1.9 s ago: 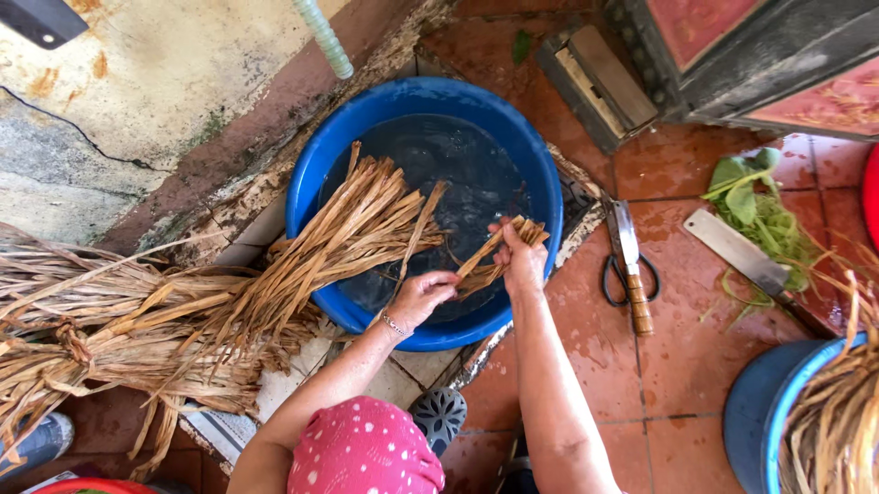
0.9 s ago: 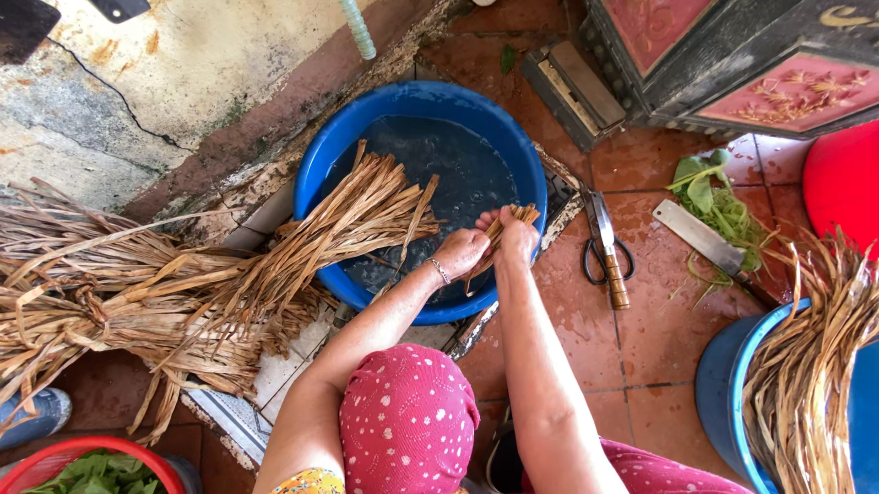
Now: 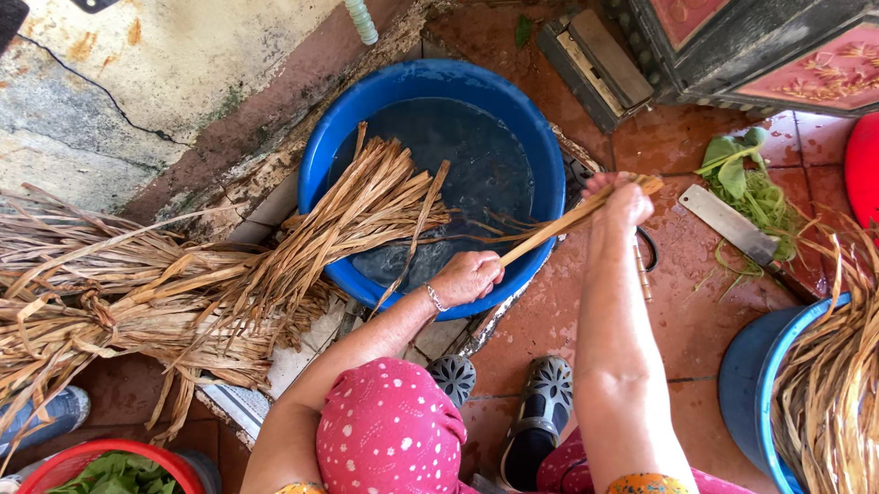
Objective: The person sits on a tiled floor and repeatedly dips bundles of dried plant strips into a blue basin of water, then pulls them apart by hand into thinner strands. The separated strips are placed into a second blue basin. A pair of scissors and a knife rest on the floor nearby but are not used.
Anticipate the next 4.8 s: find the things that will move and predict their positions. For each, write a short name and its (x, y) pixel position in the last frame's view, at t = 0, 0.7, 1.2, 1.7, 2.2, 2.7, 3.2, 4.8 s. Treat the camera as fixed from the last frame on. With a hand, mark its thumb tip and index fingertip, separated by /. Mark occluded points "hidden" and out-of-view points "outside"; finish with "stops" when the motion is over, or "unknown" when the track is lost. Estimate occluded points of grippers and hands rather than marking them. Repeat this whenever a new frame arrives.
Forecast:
bunch of dried plant strips: (570, 218) (618, 226) (583, 209) (464, 259) (497, 250) (510, 227) (475, 235) (506, 224)
left hand: (497, 264)/(494, 283) (454, 282)/(448, 299) (410, 277)/(405, 285) (417, 250)/(410, 248) (437, 252)/(442, 226) (461, 259)/(461, 243) (474, 203)/(478, 204) (417, 235)/(412, 239)
right hand: (629, 177)/(617, 175) (723, 192)/(710, 192) (658, 164)/(646, 165) (441, 266)/(444, 262) (506, 209)/(507, 216) (520, 194)/(520, 192) (494, 198)/(484, 196) (601, 165)/(590, 174)

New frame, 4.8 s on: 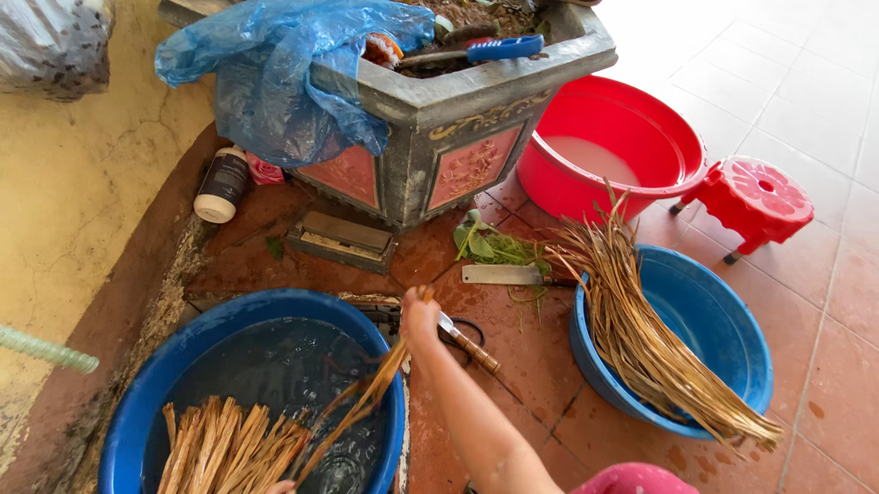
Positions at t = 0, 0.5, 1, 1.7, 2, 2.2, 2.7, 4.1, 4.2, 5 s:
bunch of dried plant strips: (378, 384) (356, 400) (351, 409) (393, 420) (390, 427) (370, 423) (377, 401) (387, 365) (390, 364) (410, 350)
right hand: (409, 290)/(407, 301) (340, 425)/(343, 427) (344, 432)/(341, 426) (382, 386)/(384, 389) (379, 394)/(375, 400) (363, 386)/(353, 387) (358, 383)/(352, 376) (420, 299)/(418, 301) (426, 295)/(424, 298) (441, 285)/(442, 285)

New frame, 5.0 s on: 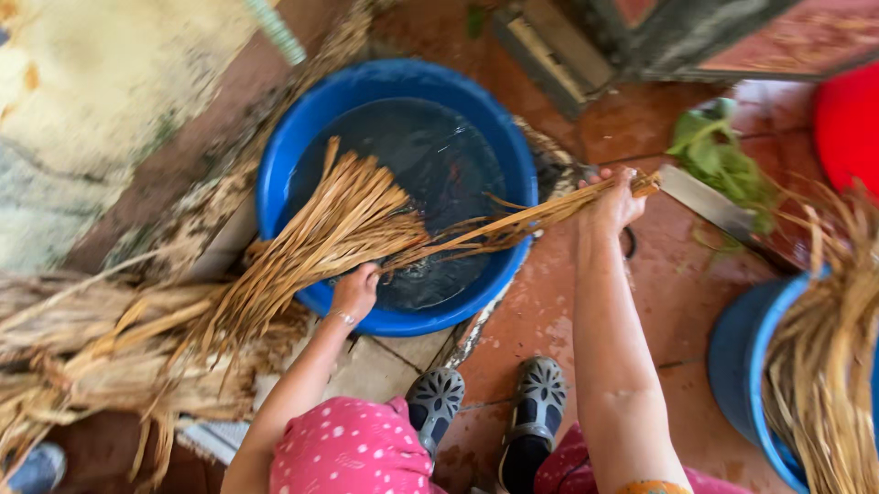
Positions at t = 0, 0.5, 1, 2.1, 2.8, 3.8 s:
bunch of dried plant strips: (543, 215) (442, 274) (459, 272) (484, 236) (531, 223) (589, 215)
left hand: (378, 276)/(379, 273) (387, 291)/(381, 295) (356, 227)/(354, 224) (481, 213)/(481, 223) (485, 258)/(481, 269) (449, 300)/(439, 306)
right hand: (626, 168)/(626, 170) (418, 281)/(417, 277) (432, 263)/(430, 261) (492, 192)/(487, 194) (585, 162)/(575, 169) (725, 163)/(721, 167)

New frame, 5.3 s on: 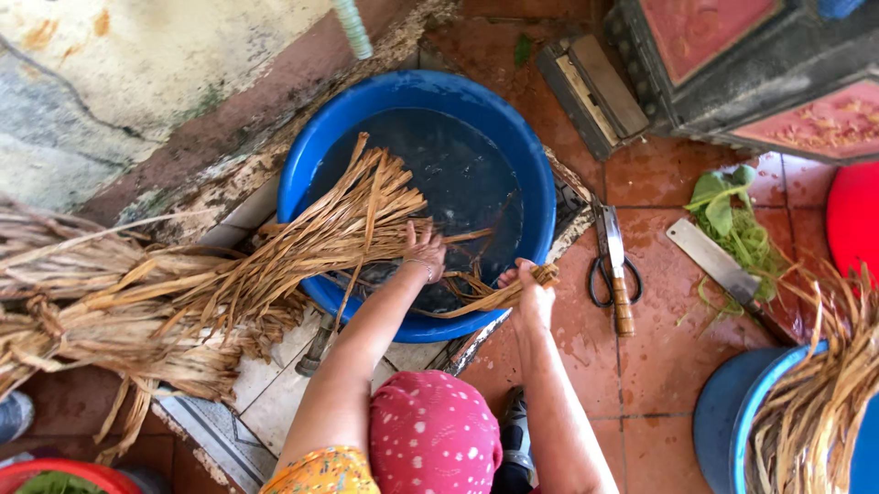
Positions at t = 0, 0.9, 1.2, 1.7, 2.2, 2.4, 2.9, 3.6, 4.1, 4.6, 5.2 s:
bunch of dried plant strips: (497, 295) (514, 263) (543, 244) (558, 259) (556, 255) (507, 262) (486, 289) (489, 275) (524, 256) (574, 257) (576, 217)
left hand: (445, 264)/(448, 241) (512, 239)/(514, 238) (527, 246)/(521, 246) (464, 290)/(459, 295) (382, 299)/(386, 300) (390, 253)/(391, 238) (422, 248)/(424, 233) (486, 251)/(489, 250) (500, 265)/(491, 270) (467, 294)/(459, 299) (384, 290)/(387, 275)
right hand: (527, 264)/(521, 262) (525, 227)/(519, 222) (559, 215)/(552, 219) (639, 222)/(639, 220) (645, 221)/(642, 223) (546, 222)/(547, 228) (501, 246)/(500, 253) (497, 240)/(494, 233) (567, 224)/(559, 225) (669, 230)/(664, 232) (654, 194)/(668, 194)

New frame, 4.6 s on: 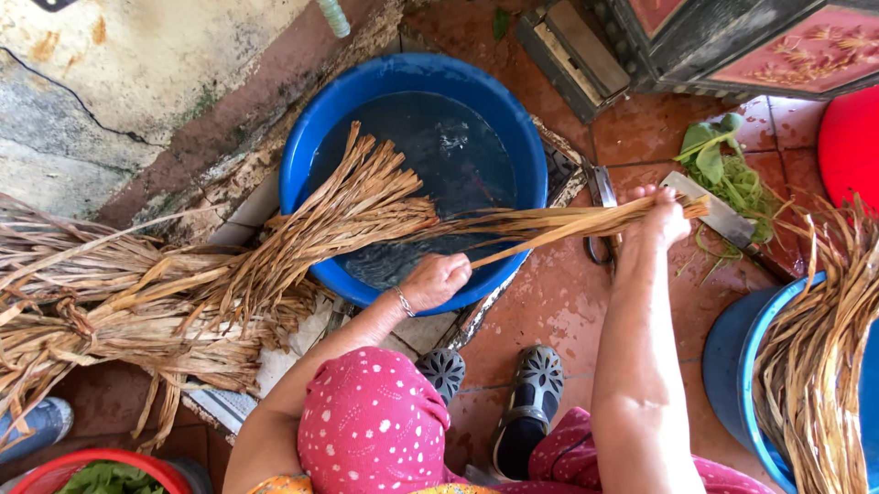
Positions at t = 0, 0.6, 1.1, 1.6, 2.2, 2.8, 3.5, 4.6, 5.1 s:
bunch of dried plant strips: (570, 222) (567, 182) (457, 245) (457, 221) (626, 165) outside (769, 360) hidden hidden
left hand: (467, 268)/(461, 273) (391, 275)/(392, 260) (371, 288)/(376, 272) (371, 233)/(371, 221) (448, 229)/(451, 220) (415, 240)/(418, 233) (326, 198)/(326, 192) (374, 243)/(375, 226) (416, 242)/(414, 244)
right hand: (664, 188)/(659, 190) (641, 150)/(656, 149) (407, 282)/(405, 286) (442, 223)/(446, 223) (649, 112)/(665, 109) outside (834, 447)/(840, 469) (539, 248)/(543, 240) (452, 222)/(440, 224)

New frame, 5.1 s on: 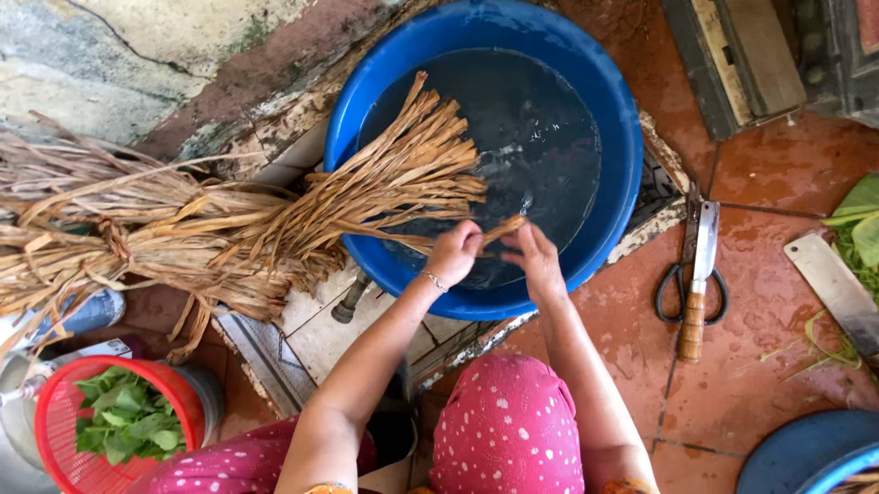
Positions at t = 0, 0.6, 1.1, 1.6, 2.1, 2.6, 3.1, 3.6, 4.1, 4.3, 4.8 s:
thin bunch of dried plant strips: (488, 236) (473, 236) (478, 222) (556, 236) (565, 213) (539, 268) (527, 269) (528, 273) (592, 220) (607, 221) (603, 202)
left hand: (480, 235)/(478, 235) (553, 205)/(552, 202) (563, 207)/(559, 198) (526, 270)/(520, 265) (449, 274)/(444, 278) (512, 247)/(517, 235) (527, 240)/(531, 242) (559, 216)/(558, 218) (560, 255)/(562, 258) (556, 267)/(555, 268) (470, 269)/(467, 270)
right hand: (525, 228)/(511, 222) (564, 178)/(547, 187) (607, 126)/(593, 136) (703, 122)/(684, 139) (779, 109)/(749, 118) (591, 217)/(575, 220) (552, 216)/(539, 212) (580, 180)/(567, 181) (704, 140)/(696, 140) (741, 136)/(731, 136) (812, 101)/(799, 100)

